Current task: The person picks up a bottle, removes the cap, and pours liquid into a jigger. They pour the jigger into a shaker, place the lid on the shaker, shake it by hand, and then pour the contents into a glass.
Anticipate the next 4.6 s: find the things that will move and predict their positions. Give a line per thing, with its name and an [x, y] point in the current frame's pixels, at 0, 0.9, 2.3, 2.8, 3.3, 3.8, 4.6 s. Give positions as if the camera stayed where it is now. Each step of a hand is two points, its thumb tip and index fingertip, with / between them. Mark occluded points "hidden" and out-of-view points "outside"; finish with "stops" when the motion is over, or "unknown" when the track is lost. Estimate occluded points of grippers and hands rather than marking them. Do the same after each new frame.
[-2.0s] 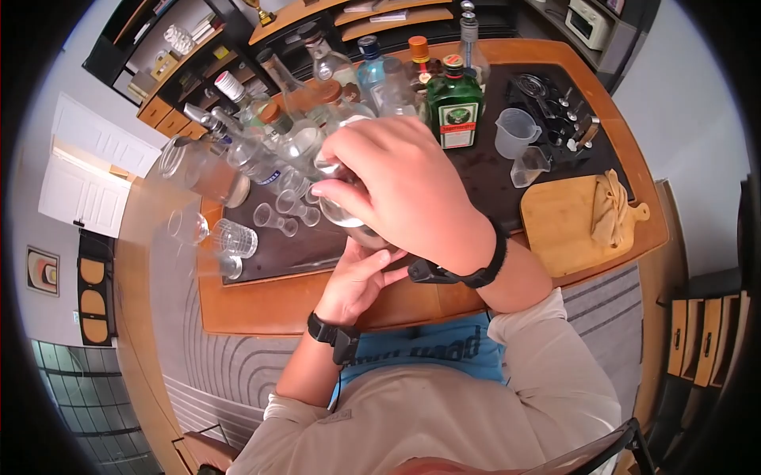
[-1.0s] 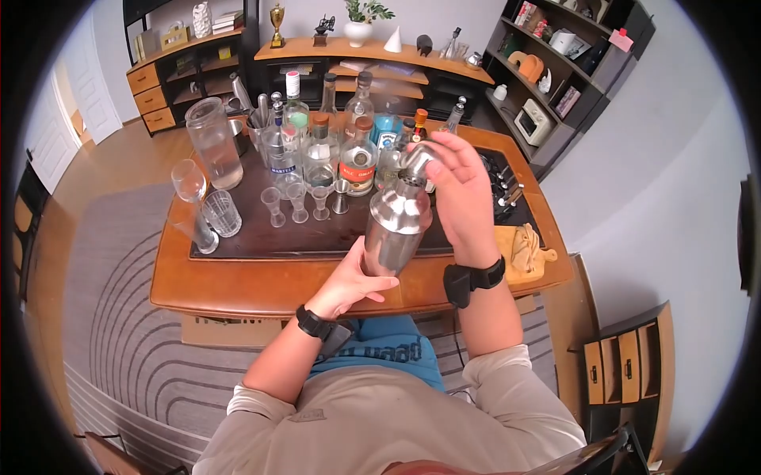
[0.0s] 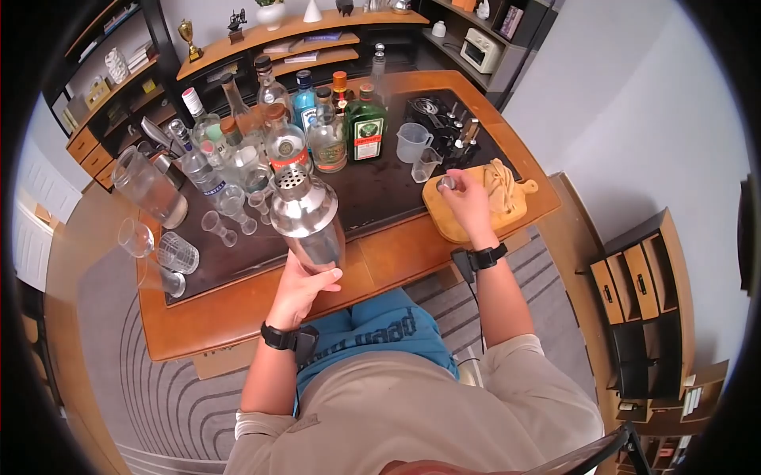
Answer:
steel shaker body: [315, 241] [315, 213] [180, 258] [161, 249] [147, 239] [136, 234] [114, 231]
steel shaker strainer lid: [300, 198] [290, 158] [135, 255] [129, 267] [126, 271] [119, 272] [109, 277]
left hand: [338, 271]/[318, 240] [337, 242]/[313, 216] [167, 275]/[134, 267] [150, 279]/[127, 272] [138, 281]/[129, 267] [127, 279]/[117, 264] [134, 282]/[116, 271]
right hand: [441, 187]/[449, 175] [336, 267]/[343, 211] [221, 272]/[195, 227] [190, 253]/[172, 218] [166, 223]/[156, 197] [150, 205]/[144, 187] [111, 206]/[108, 174]

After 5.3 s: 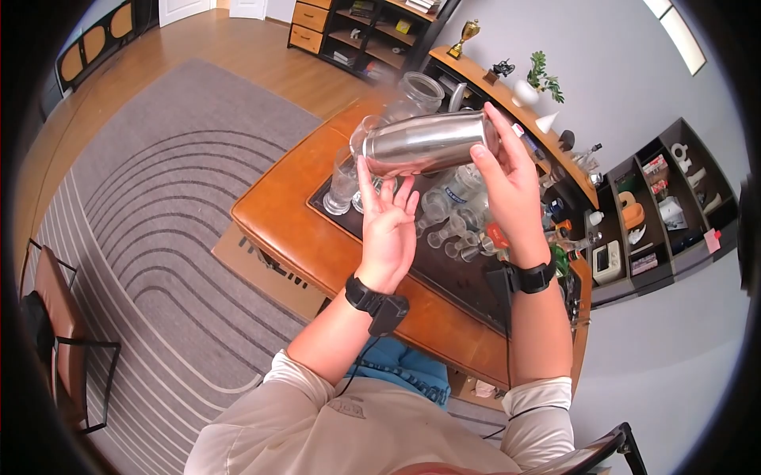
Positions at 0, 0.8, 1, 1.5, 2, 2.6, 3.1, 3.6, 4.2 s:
steel shaker body: [438, 141] [458, 207] [473, 245] [481, 212] [451, 157] [443, 156] [439, 155] [441, 157] [500, 240]
steel shaker strainer lid: [370, 151] [410, 159] [473, 195] [427, 163] [381, 154] [371, 150] [370, 152] [375, 151] [475, 175]
left hand: [410, 212]/[361, 159] [432, 225]/[414, 168] [470, 268]/[483, 219] [447, 230]/[424, 169] [420, 203]/[365, 162] [425, 205]/[363, 159] [419, 201]/[358, 158] [422, 205]/[367, 158] [482, 242]/[466, 189]
right hand: [473, 148]/[485, 106] [473, 248]/[493, 209] [458, 293]/[480, 260] [495, 253]/[521, 224] [481, 169]/[510, 133] [483, 173]/[510, 141] [477, 170]/[504, 134] [477, 175]/[502, 138] [484, 285]/[517, 250]

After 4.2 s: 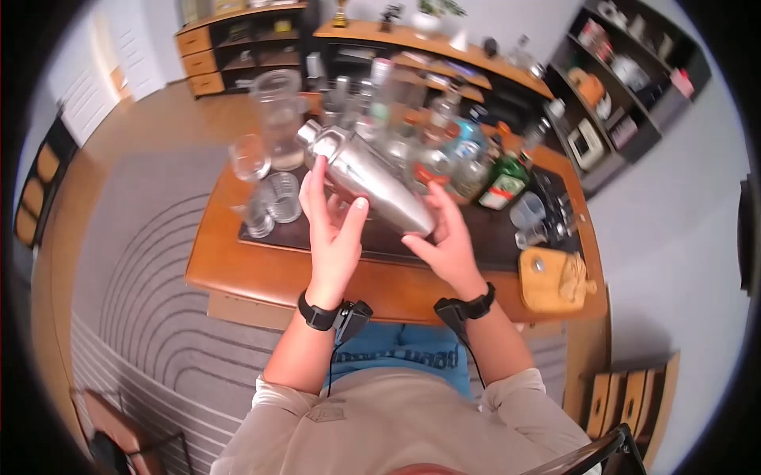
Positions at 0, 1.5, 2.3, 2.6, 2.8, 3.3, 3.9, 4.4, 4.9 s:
steel shaker body: [383, 190] [493, 210] [482, 216] [476, 199] [484, 200] [498, 206] stops
steel shaker strainer lid: [322, 140] [522, 189] [545, 203] [509, 227] stops
tall clear glass: [256, 214] [256, 214] [256, 214] [256, 214] [256, 214] [256, 214] [248, 212] [211, 183] [239, 78]
left hand: [356, 203]/[313, 161] [503, 231]/[492, 196] [488, 245]/[487, 207] [482, 229]/[471, 202] [489, 228]/[475, 203] [460, 254]/[448, 210] [262, 209]/[225, 195] [217, 190]/[189, 159] [244, 71]/[242, 12]
right hand: [403, 241]/[427, 186] [519, 186]/[526, 178] [543, 207]/[555, 193] [507, 221]/[516, 214] [501, 223]/[511, 217] [498, 268]/[515, 250] [479, 280]/[491, 260] stops

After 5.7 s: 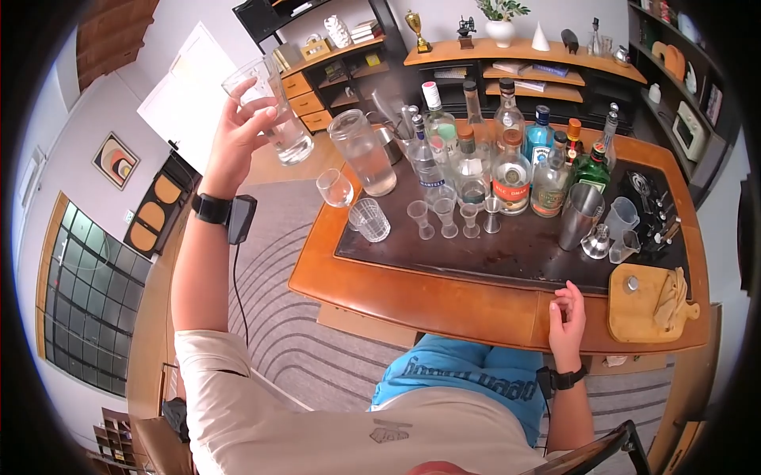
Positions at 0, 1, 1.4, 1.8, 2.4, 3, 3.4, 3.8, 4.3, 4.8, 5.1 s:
tall clear glass: [271, 113] [314, 116] [319, 119] [319, 115] [316, 104] [310, 105] [272, 120] [292, 215] [333, 230] [348, 238] [355, 234]
left hand: [270, 105]/[261, 80] [312, 135]/[306, 102] [308, 138]/[307, 104] [304, 135]/[310, 100] [324, 105]/[337, 96] [322, 101]/[330, 96] [285, 121]/[259, 104] [297, 213]/[270, 200] [341, 228]/[314, 213] [360, 234]/[328, 220] [366, 230]/[334, 215]

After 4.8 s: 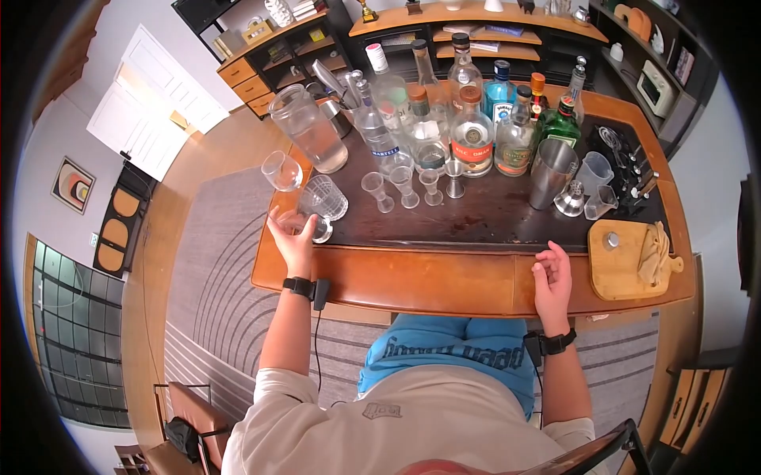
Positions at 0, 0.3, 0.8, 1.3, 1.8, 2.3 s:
tall clear glass: [303, 223] [310, 218] [314, 211] [296, 217] stops
short textured glass tumbler: [325, 198] [329, 193] [335, 185] stops
left hand: [316, 217]/[279, 206] [321, 211]/[285, 201] [327, 203]/[290, 193] [309, 212]/[273, 201] [301, 217]/[268, 205] [309, 218]/[271, 207]

